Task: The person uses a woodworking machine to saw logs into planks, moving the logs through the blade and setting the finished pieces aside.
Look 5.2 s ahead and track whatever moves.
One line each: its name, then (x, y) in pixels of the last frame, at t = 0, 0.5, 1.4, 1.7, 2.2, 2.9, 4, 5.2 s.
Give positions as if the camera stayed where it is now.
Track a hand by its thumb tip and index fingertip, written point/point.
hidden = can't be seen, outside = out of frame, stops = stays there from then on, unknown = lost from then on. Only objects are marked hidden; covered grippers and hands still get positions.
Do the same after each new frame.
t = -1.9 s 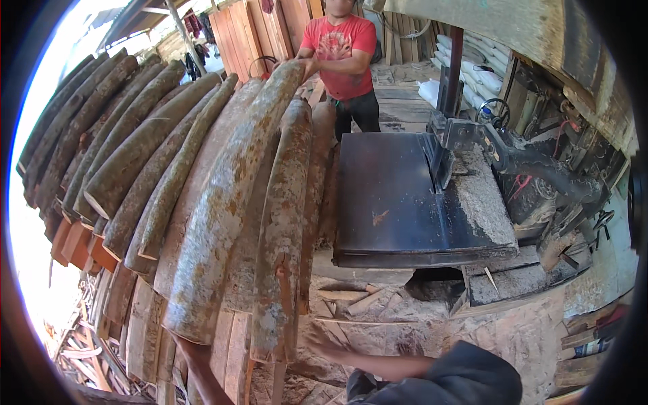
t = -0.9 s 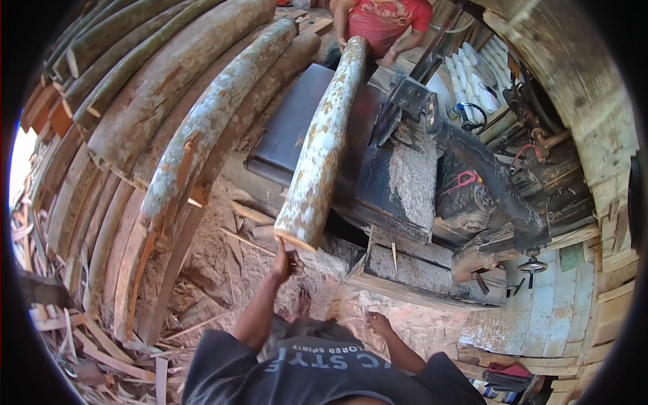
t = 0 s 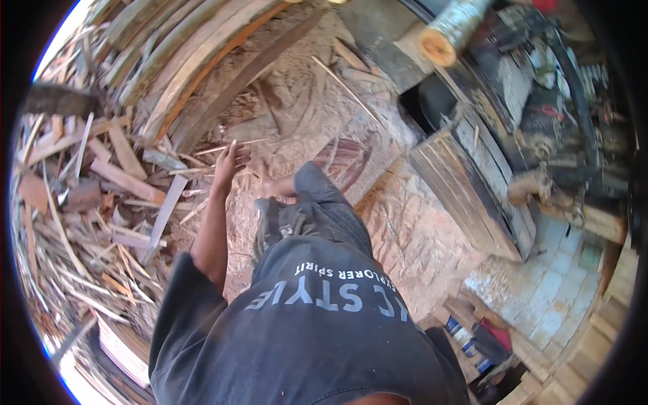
pale mottled log, sawn to a beam: (459, 20) (459, 20) (459, 20) (459, 20) (459, 20) (459, 20) (525, 27) (498, 68)
left hand: (235, 142)/(244, 146) (271, 239)/(278, 240) (314, 135)/(314, 137) (307, 202)/(303, 202) (341, 90)/(336, 94) (347, 87)/(340, 91) (448, 49)/(442, 57) (369, 119)/(377, 111)
right hand: (365, 257)/(367, 254) (428, 171)/(426, 171) (420, 187)/(419, 190) (402, 176)/(402, 174) (414, 165)/(414, 165) (385, 167)/(384, 171) (473, 83)/(455, 77) (421, 141)/(403, 133)

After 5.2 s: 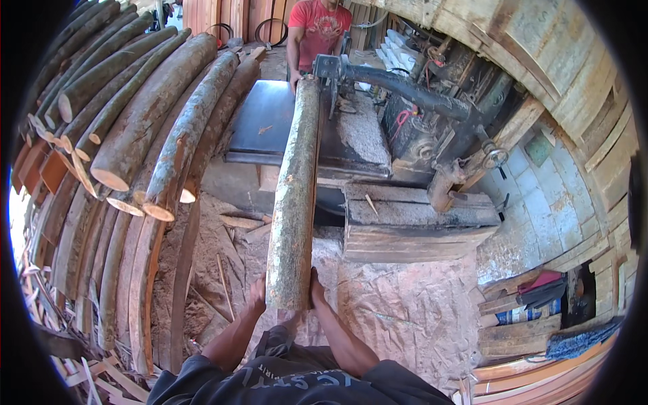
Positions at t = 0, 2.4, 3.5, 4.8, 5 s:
pale mottled log, sawn to a beam: (296, 187) (313, 87) (313, 87) (303, 133) (302, 137)
left hand: (270, 286)/(270, 275) (384, 378)/(378, 371) (254, 287)/(254, 291) (290, 168)/(281, 167) (289, 180)/(280, 178)
right hand: (316, 269)/(302, 272) (398, 396)/(395, 391) (332, 291)/(332, 294) (314, 167)/(320, 170) (313, 183)/(322, 183)

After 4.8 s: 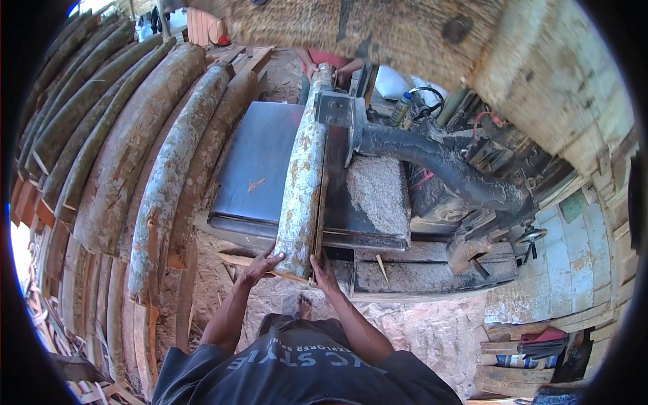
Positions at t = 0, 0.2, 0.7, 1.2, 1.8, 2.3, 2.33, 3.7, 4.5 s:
pale mottled log, sawn to a beam: (305, 174) (303, 184) (295, 233) (287, 285) (289, 365) (298, 336) (301, 328) hidden (343, 162)
narrow dark bark slab: (321, 208) (321, 217) (316, 256) (314, 309) (314, 366) (359, 318) (359, 318) outside hidden
left hand: (282, 255)/(274, 241) (280, 276)/(272, 259) (273, 336)/(264, 313) (270, 384)/(260, 359) outside/(266, 400) (274, 383)/(294, 384) (274, 376)/(294, 378) outside (264, 394)/(260, 389)
right hand: (312, 256)/(321, 248) (310, 278)/(322, 266) (303, 337)/(318, 320) (302, 384)/(315, 365) outside outside outside outside (353, 398)/(353, 397)

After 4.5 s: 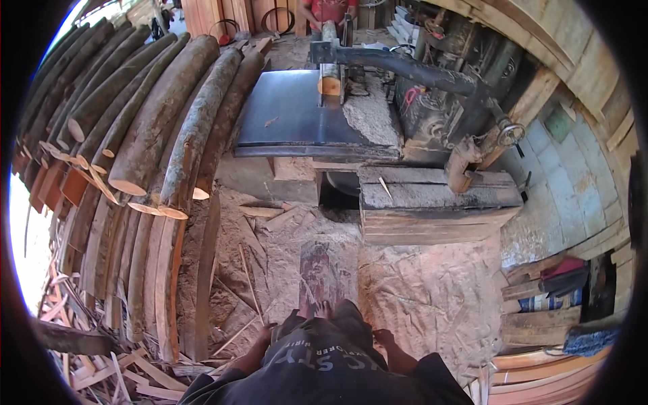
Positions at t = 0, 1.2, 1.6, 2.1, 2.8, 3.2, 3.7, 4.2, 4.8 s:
pale mottled log, sawn to a beam: (330, 66) (330, 66) (330, 84) (328, 120) (325, 181) (318, 247) (291, 350) (258, 309) (327, 46)
wide bark slab with red-streaked face: hidden (317, 112) (318, 119) (313, 141) (309, 166) (307, 204) (288, 241) (264, 246) (232, 253)
left hand: (281, 327)/(277, 325) (304, 164)/(302, 167) (315, 152)/(311, 152) (306, 197)/(305, 195) (295, 245)/(296, 237) (296, 282)/(297, 270) (269, 346)/(276, 334) (271, 349)/(271, 338) (216, 382)/(240, 367)
right hand: (373, 331)/(374, 333) (362, 213)/(362, 216) (349, 162)/(349, 169) (335, 205)/(341, 202) (332, 256)/(340, 246) (339, 294)/(343, 281) (293, 359)/(305, 339) (297, 355)/(309, 335) (285, 208)/(275, 218)

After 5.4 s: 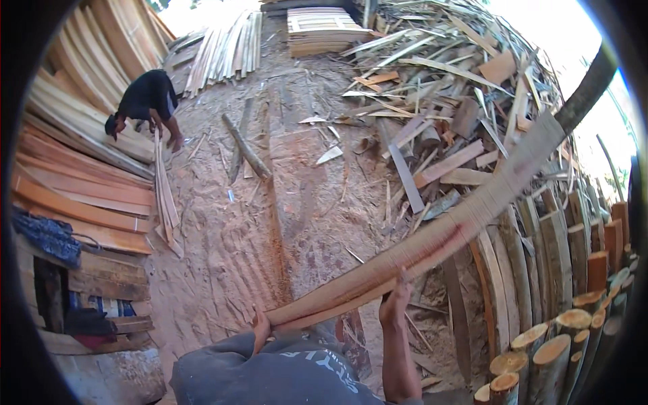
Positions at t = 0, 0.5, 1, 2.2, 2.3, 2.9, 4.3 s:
left hand: (296, 303)/(288, 306) (291, 164)/(288, 169) (422, 290)/(416, 287) (397, 369)/(395, 361) (397, 367)/(395, 359) outside/(400, 400) outside
right hand: (404, 274)/(398, 265) (337, 283)/(343, 280) outside/(352, 402) (273, 396)/(267, 390) (279, 383)/(272, 377) outside outside

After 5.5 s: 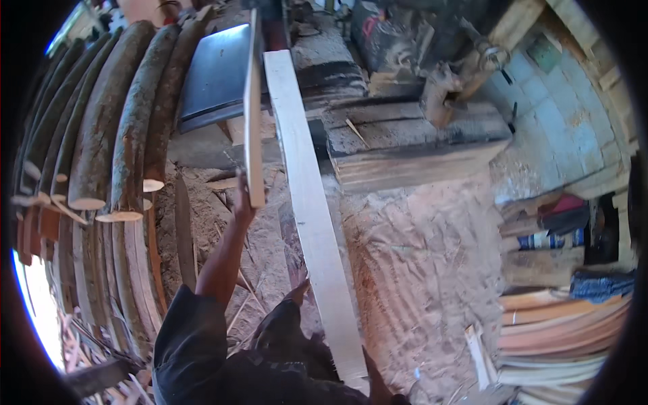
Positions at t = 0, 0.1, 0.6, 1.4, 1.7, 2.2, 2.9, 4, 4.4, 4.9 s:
pale mottled log, sawn to a beam: (309, 208) (315, 222) (384, 317) (411, 254) stops
thin wooden board: (253, 109) (275, 90) (240, 8) (240, 8) (240, 8) (240, 8) (240, 8) (203, 90) (195, 214) (343, 307)
left hand: (247, 185)/(265, 186) (249, 169)/(263, 168) (353, 268)/(359, 271) (307, 303)/(333, 303) (242, 287)/(246, 287) (246, 242)/(250, 241) (258, 110)/(257, 112) (280, 217)/(275, 202) (287, 281)/(280, 259) (372, 374)/(379, 352)
right hand: (372, 352)/(367, 350) (368, 366)/(364, 364) outside (330, 301)/(331, 291) (360, 285)/(362, 286) (328, 224)/(331, 226) (302, 121)/(304, 127) (283, 234)/(291, 219) (289, 297)/(295, 272) (383, 386)/(392, 371)

